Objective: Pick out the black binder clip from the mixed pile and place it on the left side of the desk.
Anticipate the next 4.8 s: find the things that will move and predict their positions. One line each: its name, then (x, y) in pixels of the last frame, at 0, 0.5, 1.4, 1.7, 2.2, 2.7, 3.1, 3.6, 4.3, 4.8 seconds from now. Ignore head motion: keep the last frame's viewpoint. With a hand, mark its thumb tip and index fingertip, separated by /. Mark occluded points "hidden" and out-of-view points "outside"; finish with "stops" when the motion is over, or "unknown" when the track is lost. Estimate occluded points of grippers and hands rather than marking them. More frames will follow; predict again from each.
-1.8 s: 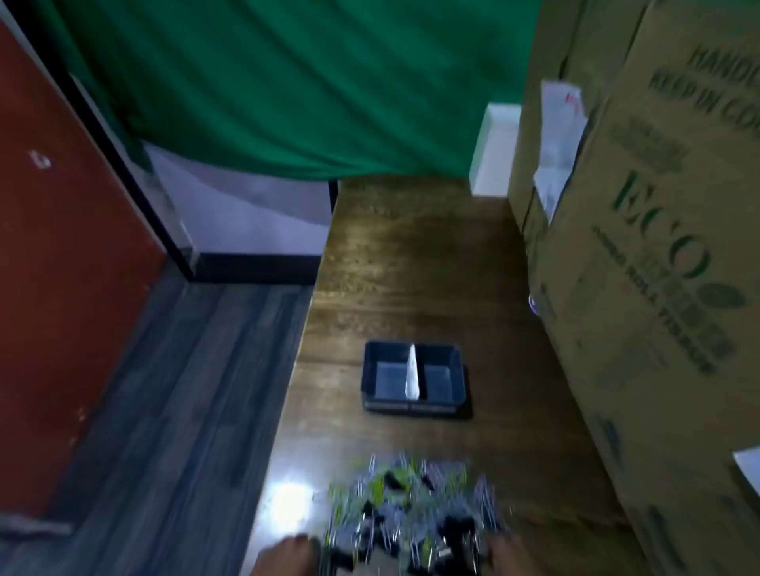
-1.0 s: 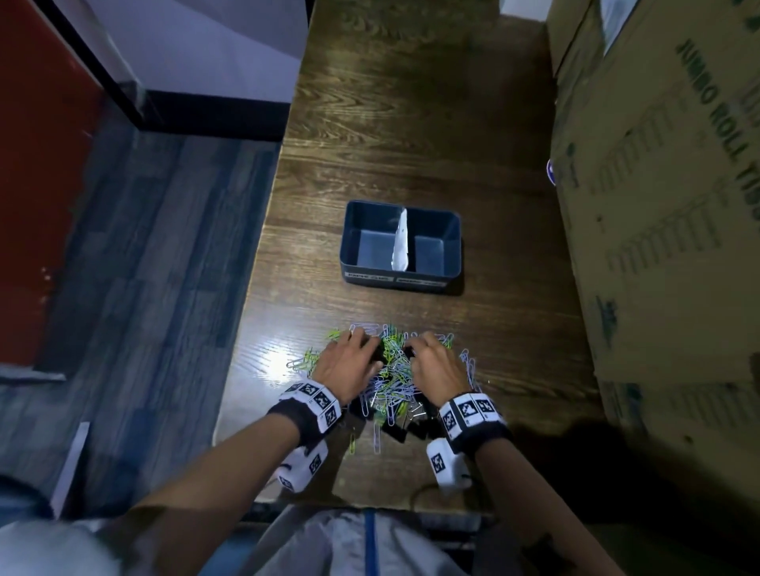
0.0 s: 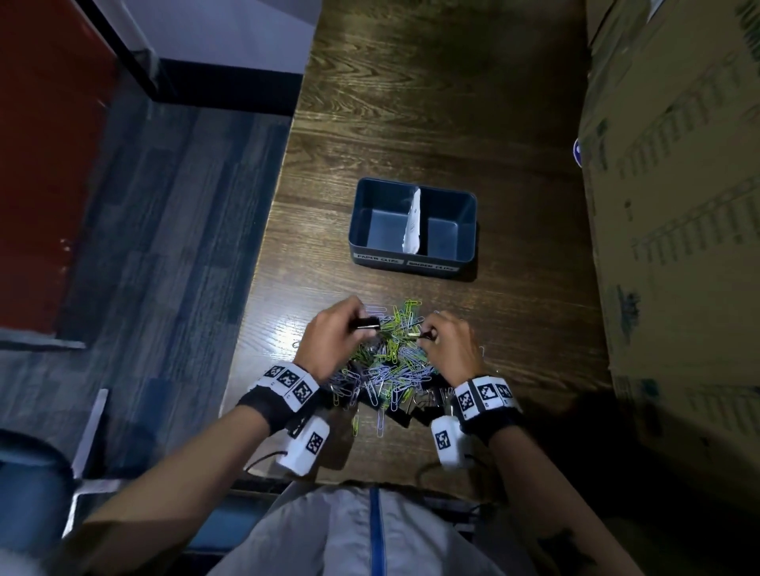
large black binder clip: (367, 323) (307, 284) (303, 295) stops
large black binder clip: hidden hidden hidden hidden (369, 370) (370, 365) (349, 337) (312, 296) (325, 322) (279, 310)
small black binder clip: (427, 335) (514, 323) (513, 337) stops
black binder clip: hidden hidden (435, 377) (449, 367) (522, 332) (542, 341) stops
small black binder clip: hidden hidden hidden hidden hidden hidden (475, 390) (480, 372) (538, 334) (513, 343)
left hand: (374, 332)/(363, 323) (308, 293)/(310, 282) (369, 390)/(373, 368) (354, 364)/(363, 364) (368, 387)/(367, 359) (373, 379)/(369, 355) (354, 351)/(358, 331) (320, 303)/(315, 297) (313, 335)/(319, 316) (289, 320)/(272, 306)
right hand: (420, 344)/(422, 336) (509, 328)/(507, 321) (427, 392)/(435, 369) (434, 375)/(442, 367) (519, 339)/(526, 329) (503, 366)/(502, 352) (470, 405)/(467, 393) (476, 387)/(476, 368) (530, 337)/(534, 324) (500, 347)/(502, 337)

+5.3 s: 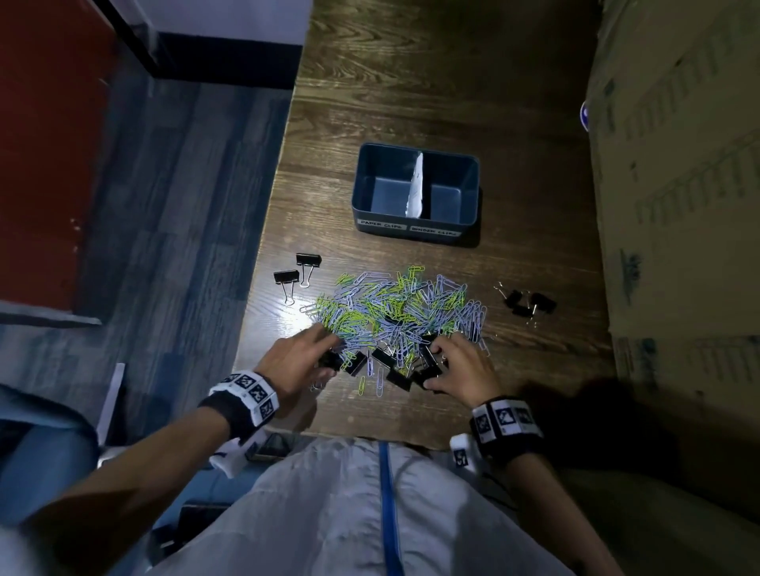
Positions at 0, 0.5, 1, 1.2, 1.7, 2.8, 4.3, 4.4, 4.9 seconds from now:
large black binder clip: hidden (388, 356) (388, 356) (388, 356) (396, 359) (284, 301) (273, 310) stops
large black binder clip: (356, 363) (356, 363) (356, 363) (356, 363) (356, 363) (356, 363) (363, 314) (361, 311) (299, 279)
large black binder clip: (331, 359) (352, 346) (346, 338) (346, 337) hidden (360, 341) stops
left hand: (331, 377)/(339, 346) (350, 360)/(353, 336) (330, 343)/(332, 334) (333, 332)/(334, 321) (373, 366)/(390, 348) (275, 313)/(274, 297) (366, 321)/(368, 304) (359, 314)/(358, 304) (303, 285)/(298, 275)
right hand: (425, 389)/(432, 357) (419, 369)/(424, 346) (423, 364)/(430, 357) (428, 355)/(434, 349) (483, 308)/(481, 303) (465, 343)/(461, 331) (432, 347)/(449, 336) (432, 346)/(451, 329) (442, 348)/(453, 332)

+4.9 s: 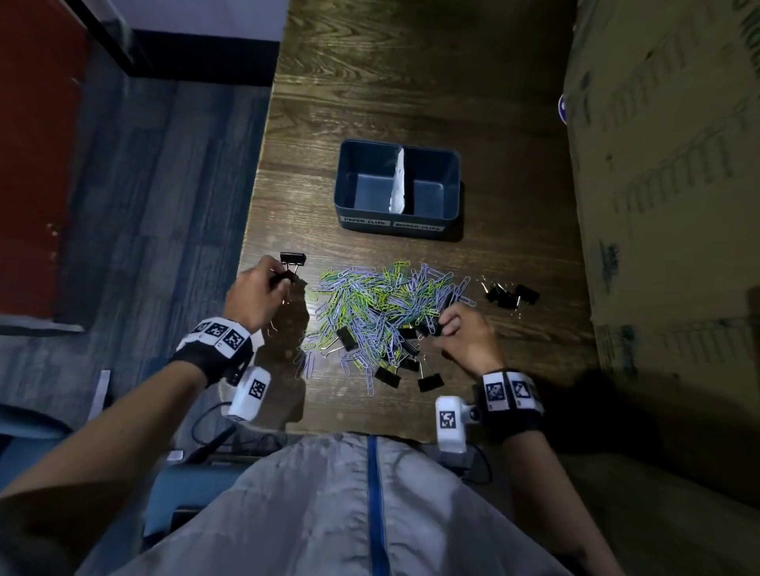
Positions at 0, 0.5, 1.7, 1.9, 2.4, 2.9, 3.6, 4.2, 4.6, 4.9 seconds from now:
large black binder clip: (347, 338) (347, 338) (346, 332) (341, 325) (340, 334) (309, 307) (271, 309) stops
large black binder clip: (387, 376) (387, 376) (387, 376) (387, 376) (387, 376) (387, 376) (387, 376) (390, 380) (390, 363) (390, 350)
small black binder clip: (437, 329) (501, 296) (491, 317) stops
black binder clip: (430, 381) (430, 381) (439, 370) (452, 357) (510, 308) hidden hidden hidden hidden hidden
small black binder clip: hidden hidden hidden hidden hidden hidden hidden hidden (441, 324) (460, 313)
left hand: (288, 284)/(282, 274) (308, 306)/(307, 288) (341, 343)/(351, 330) (341, 333)/(352, 320) (347, 350)/(339, 337) (311, 318)/(322, 302) (311, 322)/(317, 301) (377, 378)/(388, 358) (376, 374)/(400, 368) (376, 350)/(388, 339)
right hand: (429, 342)/(439, 326) (490, 304)/(494, 290) (425, 389)/(430, 371) (432, 370)/(431, 361) (496, 314)/(497, 303) (450, 317)/(457, 290) (445, 324)/(449, 312) (430, 317)/(428, 303) (433, 313)/(435, 307) (458, 307)/(465, 293)

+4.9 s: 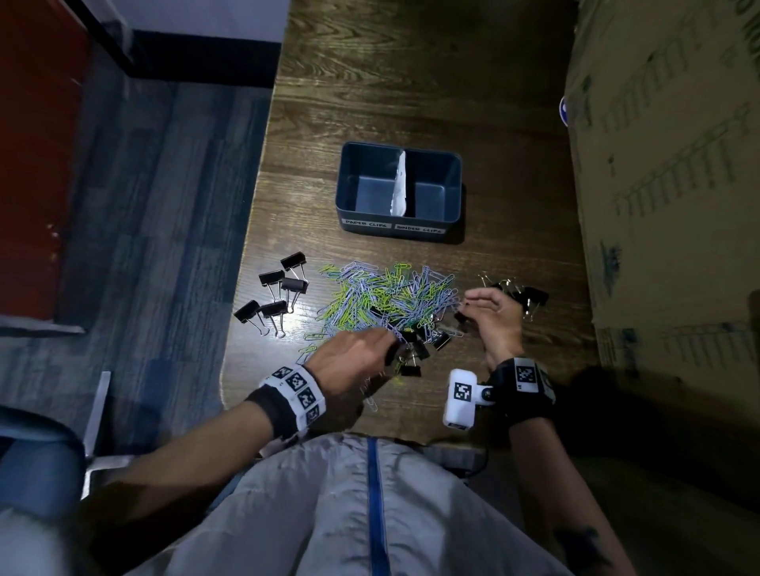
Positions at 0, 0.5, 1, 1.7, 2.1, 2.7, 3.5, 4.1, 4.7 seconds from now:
large black binder clip: (392, 353) (296, 275) (292, 285) (286, 299) stops
black binder clip: hidden hidden hidden hidden (388, 310) (389, 317) (339, 287) (292, 276) (292, 276)
small black binder clip: (462, 316) (520, 305) (531, 348) stops
small black binder clip: (441, 341) (441, 341) (441, 341) (440, 340) (430, 340) (430, 343) (518, 295) (514, 306) (514, 306)
small black binder clip: (410, 371) (410, 371) (410, 371) (410, 371) (410, 371) (410, 371) (410, 371) (410, 371) (426, 371)
left hand: (378, 353)/(389, 341) (294, 282)/(297, 266) (321, 300)/(315, 285) (373, 359)/(382, 340) (385, 327)/(380, 302) (391, 328)/(385, 304) (338, 303)/(337, 281) (332, 316)/(329, 294) (357, 360)/(361, 343)
right hand: (460, 309)/(467, 296) (518, 307)/(520, 294) (459, 323)/(460, 314) (428, 348)/(434, 339) (420, 351)/(421, 342) (417, 348)/(418, 345) (505, 297)/(506, 292) (449, 341)/(447, 334) (421, 383)/(423, 369)

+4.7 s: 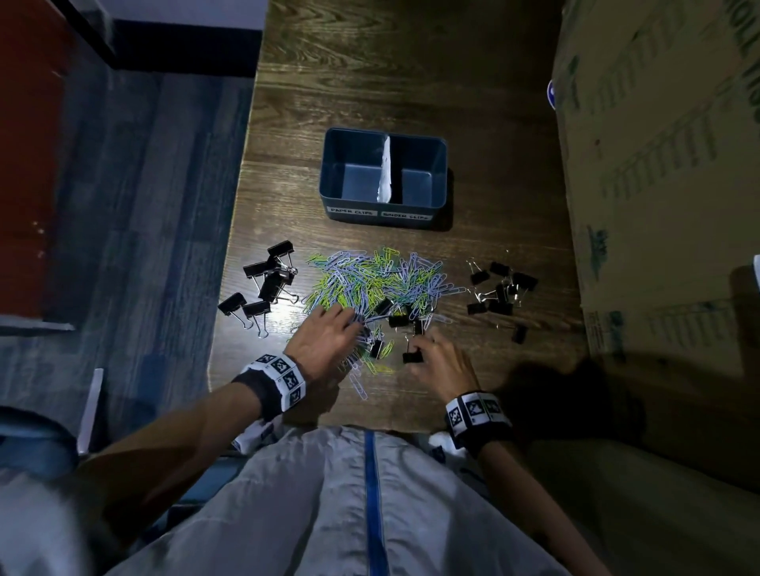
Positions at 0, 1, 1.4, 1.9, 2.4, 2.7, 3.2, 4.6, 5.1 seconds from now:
black binder clip: (375, 348) (384, 312) (266, 266) (270, 270) (256, 282) stops
black binder clip: (384, 306) (384, 306) (384, 306) (384, 306) (383, 315) (389, 307) hidden (393, 315) (305, 301)
small black binder clip: (412, 356) (449, 323) (509, 293) (509, 297) (509, 301) hidden hidden hidden hidden
small black binder clip: hidden (424, 327) (424, 327) (424, 327) (427, 320) (429, 316) (431, 324) (516, 287) (504, 291)
left hand: (345, 349)/(349, 332) (376, 315)/(389, 302) (257, 266)/(264, 257) (270, 281)/(267, 268) (374, 326)/(384, 302) (368, 332)/(392, 311) (363, 339)/(384, 325) (381, 321)/(384, 303) (299, 312)/(307, 304)
right hand: (410, 370)/(412, 356) (436, 336)/(441, 324) (507, 306)/(507, 292) (479, 312)/(483, 294) (417, 343)/(410, 316) (430, 348)/(435, 320) (426, 341)/(430, 321) (513, 294)/(515, 283) (490, 299)/(502, 283)

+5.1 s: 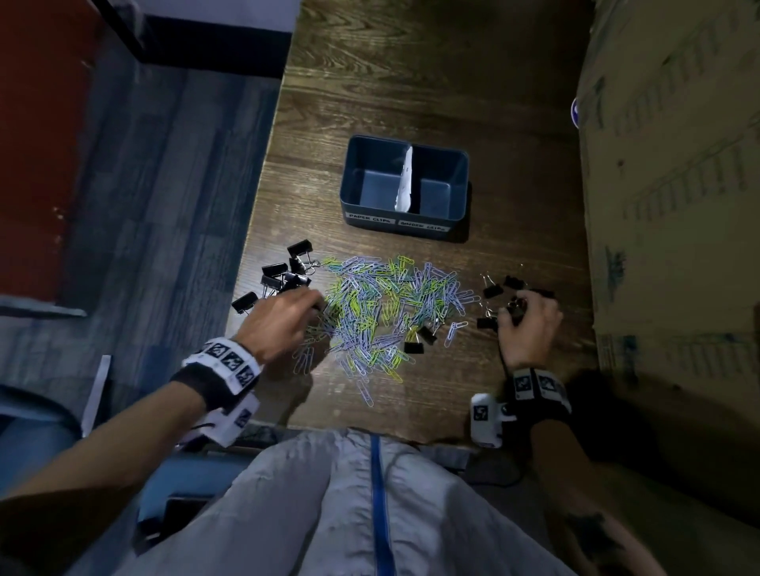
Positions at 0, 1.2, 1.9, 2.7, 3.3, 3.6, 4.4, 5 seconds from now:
black binder clip: (318, 305) (279, 347) (279, 347) (279, 347) (279, 347) (279, 347) (279, 347) hidden
black binder clip: (413, 347) (419, 352) (409, 328) (297, 263) (312, 268) stops
small black binder clip: (427, 335) (425, 351) (437, 334) (436, 334) (434, 336) (434, 340) (428, 362) hidden
pile of colored paper clips: (382, 305) (382, 305) (382, 305) (382, 305) (382, 305) (403, 300) (406, 300) (393, 308)
left hand: (311, 316)/(319, 309) (400, 359)/(412, 333) (401, 340)/(402, 332) (285, 279)/(290, 275) (361, 303)/(358, 270) (398, 315)/(385, 280) (396, 323)/(389, 291) (335, 342)/(346, 289)
right hand: (502, 315)/(515, 300) (421, 369)/(423, 340) (438, 346)/(438, 343) (506, 316)/(511, 306) (429, 348)/(432, 333) (425, 353)/(428, 338) (422, 373)/(422, 355) (495, 320)/(499, 312)

